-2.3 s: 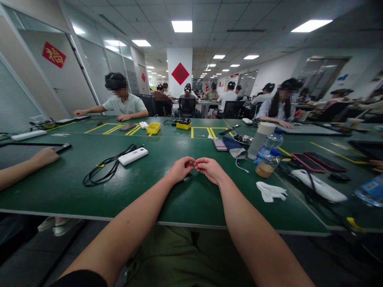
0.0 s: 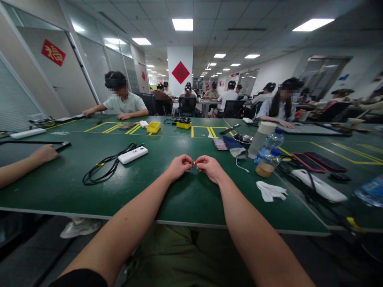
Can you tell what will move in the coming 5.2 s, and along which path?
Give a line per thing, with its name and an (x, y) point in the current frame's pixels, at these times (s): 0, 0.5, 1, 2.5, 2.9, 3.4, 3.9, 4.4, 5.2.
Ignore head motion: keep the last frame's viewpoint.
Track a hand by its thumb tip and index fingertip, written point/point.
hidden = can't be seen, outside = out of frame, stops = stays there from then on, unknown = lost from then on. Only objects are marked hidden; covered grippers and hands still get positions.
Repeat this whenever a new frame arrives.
right hand: (197, 167)/(197, 162) (196, 167)/(197, 162) (195, 167)/(196, 163) (195, 165)/(197, 164) (193, 167)/(196, 165) (191, 170)/(190, 166) (193, 168)/(191, 161) (194, 166)/(194, 161) (196, 167)/(194, 161)

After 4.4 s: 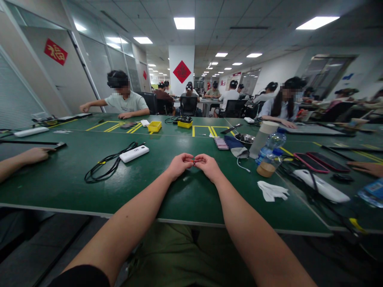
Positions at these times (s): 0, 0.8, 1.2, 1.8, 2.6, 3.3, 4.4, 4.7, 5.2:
left hand: (194, 165)/(194, 159) (193, 164)/(195, 160) (191, 163)/(192, 159) (192, 159)/(196, 164) (155, 164)/(152, 167) (130, 172)/(129, 170) (199, 171)/(204, 161) (196, 170)/(201, 168) (194, 168)/(196, 168)
right hand: (195, 165)/(195, 160) (197, 166)/(195, 160) (197, 164)/(198, 161) (197, 160)/(196, 160) (197, 161)/(196, 161) (197, 162)/(196, 162) (206, 165)/(205, 166) (200, 170)/(199, 169) (197, 171)/(197, 171)

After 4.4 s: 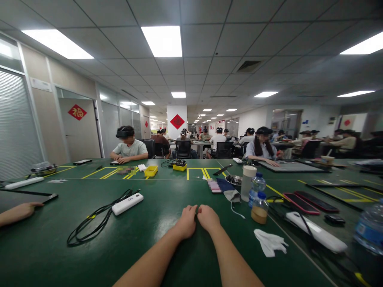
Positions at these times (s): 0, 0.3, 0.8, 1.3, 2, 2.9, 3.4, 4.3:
left hand: (193, 220)/(198, 207) (190, 219)/(195, 216) (188, 217)/(190, 216) (188, 212)/(189, 208) stops
right hand: (201, 213)/(199, 214) (195, 218)/(193, 217) (192, 220)/(192, 221) (193, 217)/(193, 217) (192, 210)/(193, 209) (192, 214)/(193, 210) stops

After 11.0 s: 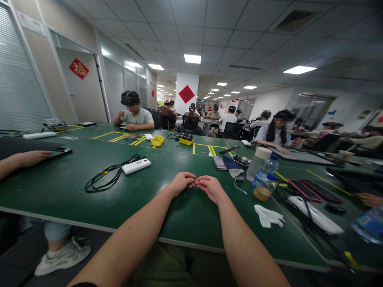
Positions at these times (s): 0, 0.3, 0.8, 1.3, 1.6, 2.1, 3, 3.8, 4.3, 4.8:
left hand: (195, 180)/(196, 178) (195, 182)/(196, 178) (194, 177)/(196, 177) (194, 181)/(196, 178) (194, 182)/(196, 178) (193, 178)/(196, 177) (193, 180)/(195, 178) (189, 170)/(196, 178) (196, 182)/(197, 177) (194, 186)/(198, 182)
right hand: (199, 181)/(200, 179) (199, 182)/(199, 180) (200, 183)/(200, 180) (199, 182)/(199, 179) (199, 182)/(200, 179) (200, 179)/(200, 179) (201, 178)/(200, 178) (212, 171)/(200, 177) (199, 181)/(201, 179) (200, 184)/(200, 177)

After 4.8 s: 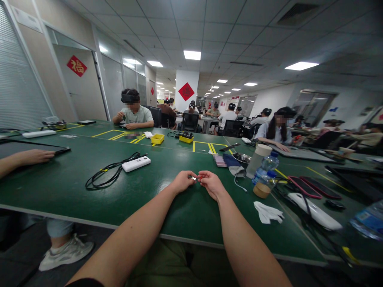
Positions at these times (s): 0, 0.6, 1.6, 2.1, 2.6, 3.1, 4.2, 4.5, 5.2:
left hand: (194, 183)/(198, 179) (194, 179)/(198, 173) (194, 174)/(194, 173) (196, 177)/(193, 174) (191, 179)/(195, 175) (190, 178)/(195, 176) (195, 180)/(196, 176) stops
right hand: (200, 181)/(200, 174) (200, 177)/(201, 174) (202, 178)/(202, 174) (203, 174)/(205, 171) (199, 179)/(198, 176) (200, 179)/(197, 172) (199, 177)/(200, 176) (198, 179)/(199, 176) (197, 181)/(197, 179)

